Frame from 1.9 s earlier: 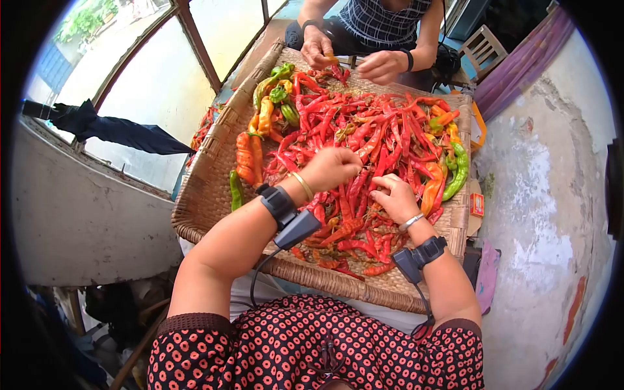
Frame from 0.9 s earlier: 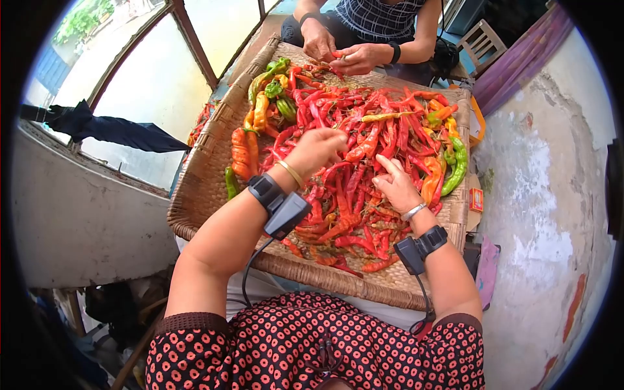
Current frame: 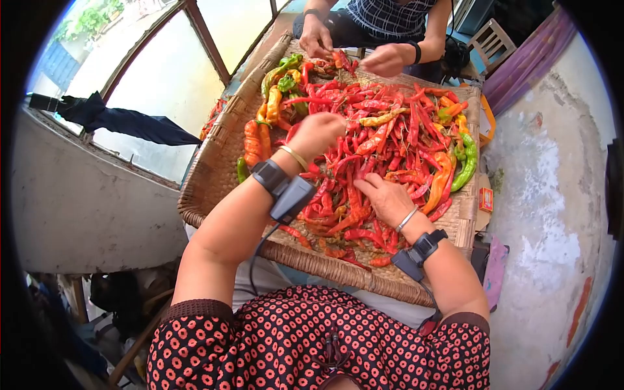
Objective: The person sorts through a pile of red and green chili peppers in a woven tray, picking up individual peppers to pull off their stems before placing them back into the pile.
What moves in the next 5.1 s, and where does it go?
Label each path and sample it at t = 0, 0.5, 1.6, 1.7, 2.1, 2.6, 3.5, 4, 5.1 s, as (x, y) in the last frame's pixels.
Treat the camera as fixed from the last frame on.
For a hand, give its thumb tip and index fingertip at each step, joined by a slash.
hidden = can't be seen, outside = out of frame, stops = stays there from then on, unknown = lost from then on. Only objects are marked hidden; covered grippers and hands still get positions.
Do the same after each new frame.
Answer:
orange-red chili pepper: hidden hidden hidden hidden (353, 207) (378, 185) hidden hidden hidden
red chili pepper: hidden hidden hidden hidden hidden hidden (387, 185) (310, 95) hidden
left hand: (345, 121)/(346, 128) (348, 173)/(343, 167) (352, 152)/(351, 162) (367, 178)/(369, 177) (370, 162)/(377, 178) (380, 193)/(389, 182) (376, 195)/(378, 191) (316, 106)/(325, 111) (336, 124)/(353, 132)
right hand: (370, 197)/(360, 187) (374, 193)/(376, 191) (376, 202)/(373, 200) (375, 205)/(375, 203) (375, 207)/(379, 209) (383, 186)/(378, 189) (386, 189)/(382, 184) (368, 208)/(366, 190) (433, 154)/(418, 144)

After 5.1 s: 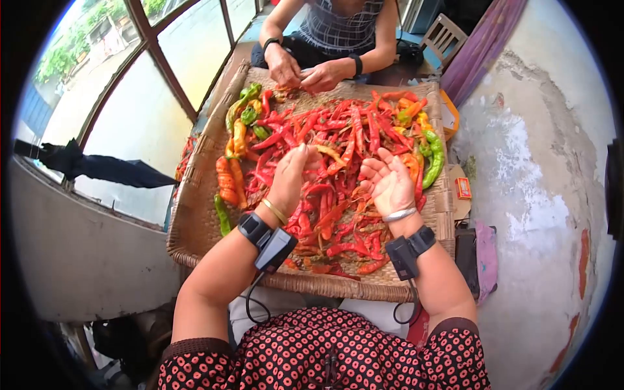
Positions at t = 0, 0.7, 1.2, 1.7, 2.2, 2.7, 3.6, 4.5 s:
orange-red chili pepper: hidden hidden (334, 151) (348, 157) (348, 157) (348, 157) (348, 157) hidden
left hand: (300, 147)/(316, 151) (317, 210)/(321, 208) (324, 170)/(323, 178) (339, 210)/(350, 198) (306, 156)/(308, 158) (342, 197)/(344, 191) (322, 166)/(325, 168) (351, 206)/(359, 171)
right hand: (396, 157)/(380, 151) (351, 211)/(348, 208) (348, 204)/(340, 200) (347, 211)/(340, 211) (381, 176)/(380, 171) (364, 194)/(361, 191) (401, 168)/(402, 166) (381, 193)/(376, 187)

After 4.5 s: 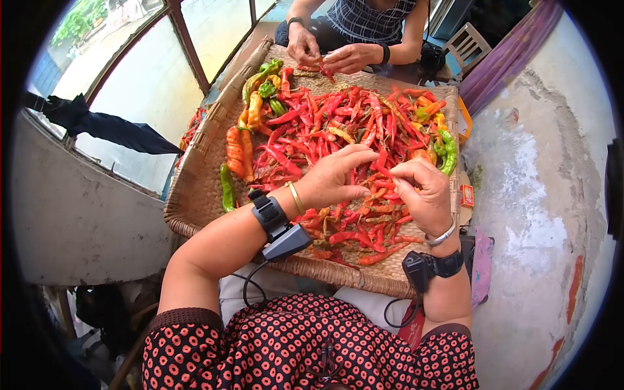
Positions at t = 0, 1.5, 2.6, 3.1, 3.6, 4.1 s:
left hand: (365, 191)/(378, 156) (333, 176)/(335, 161) (326, 150)/(331, 137) (328, 164)/(328, 163) (331, 138)/(328, 135) (290, 93)/(294, 98)
right hand: (399, 181)/(396, 174) (361, 184)/(362, 164) (363, 177)/(361, 162) (361, 175)/(350, 154) (362, 185)/(360, 179) (357, 203)/(351, 193)

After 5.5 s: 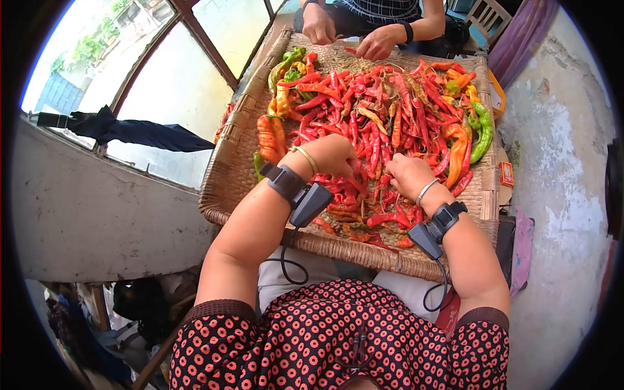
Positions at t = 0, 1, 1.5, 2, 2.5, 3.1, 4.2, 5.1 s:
glossy red chili pepper: hidden hidden hidden (378, 146) (373, 130) hidden hidden hidden
left hand: (346, 173)/(346, 169) (286, 70)/(292, 70) (369, 156)/(362, 155) (368, 158)/(373, 152) (377, 135)/(376, 144) (328, 135)/(327, 130) (321, 137)/(321, 131) (302, 80)/(305, 73)
right hand: (397, 179)/(393, 171) (397, 189)/(398, 191) (382, 180)/(379, 170) (389, 144)/(386, 142) (382, 155)/(377, 144) (386, 163)/(384, 157) (384, 167)/(382, 163) (372, 172)/(370, 164)

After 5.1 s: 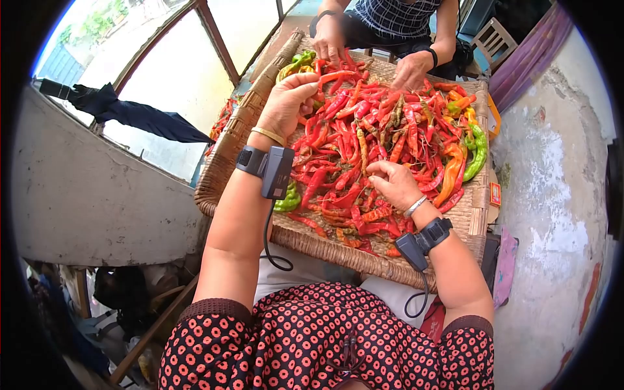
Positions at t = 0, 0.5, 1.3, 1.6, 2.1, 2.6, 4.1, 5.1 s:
curved red chili pepper: (336, 76) (357, 83) hidden hidden hidden hidden hidden hidden
slender orange-red chili pepper: hidden hidden hidden hidden hidden hidden (393, 146) (325, 111)
left hand: (316, 84)/(319, 77) (339, 90)/(342, 82) (335, 149)/(336, 146) (363, 156)/(363, 158) (351, 121)/(348, 129) (325, 179)/(322, 172) (385, 156)/(375, 161) (377, 152)/(381, 153)
right hand: (371, 180)/(369, 173) (364, 170)/(359, 165) (368, 179)/(364, 171) (367, 175)/(368, 161) (378, 164)/(375, 157) (370, 179)/(367, 175) (383, 167)/(380, 162) (415, 157)/(417, 146)

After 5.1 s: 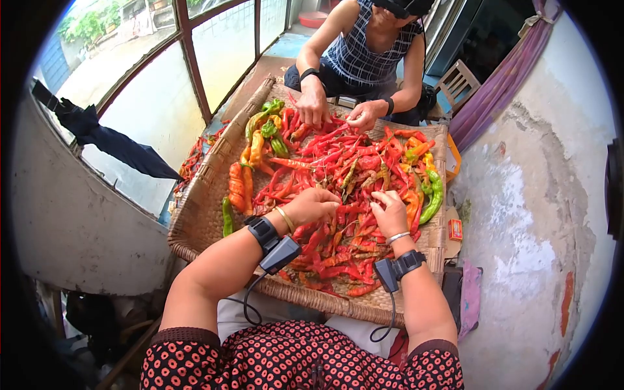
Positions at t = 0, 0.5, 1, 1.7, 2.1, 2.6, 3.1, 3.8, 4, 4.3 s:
small red chili pepper: hidden hidden hidden (345, 209) (342, 217) (340, 222) hidden hidden hidden hidden
tapered red chili pepper: hidden hidden hidden hidden hidden hidden hidden (341, 221) (334, 198) (298, 152)
left hand: (337, 202)/(340, 202) (341, 224)/(342, 220) (318, 167)/(318, 163) (298, 150)/(300, 152) (337, 212)/(339, 204) (333, 231)/(338, 218) (314, 177)/(312, 173) (336, 220)/(340, 214) (334, 189)/(333, 191) (291, 156)/(296, 167)
right hand: (372, 205)/(374, 195) (349, 216)/(345, 210) (357, 211)/(354, 200) (351, 217)/(351, 201) (352, 222)/(354, 216) (349, 228)/(350, 220) (363, 210)/(365, 195) (344, 218)/(338, 216) (370, 201)/(373, 194) (378, 215)/(374, 200)

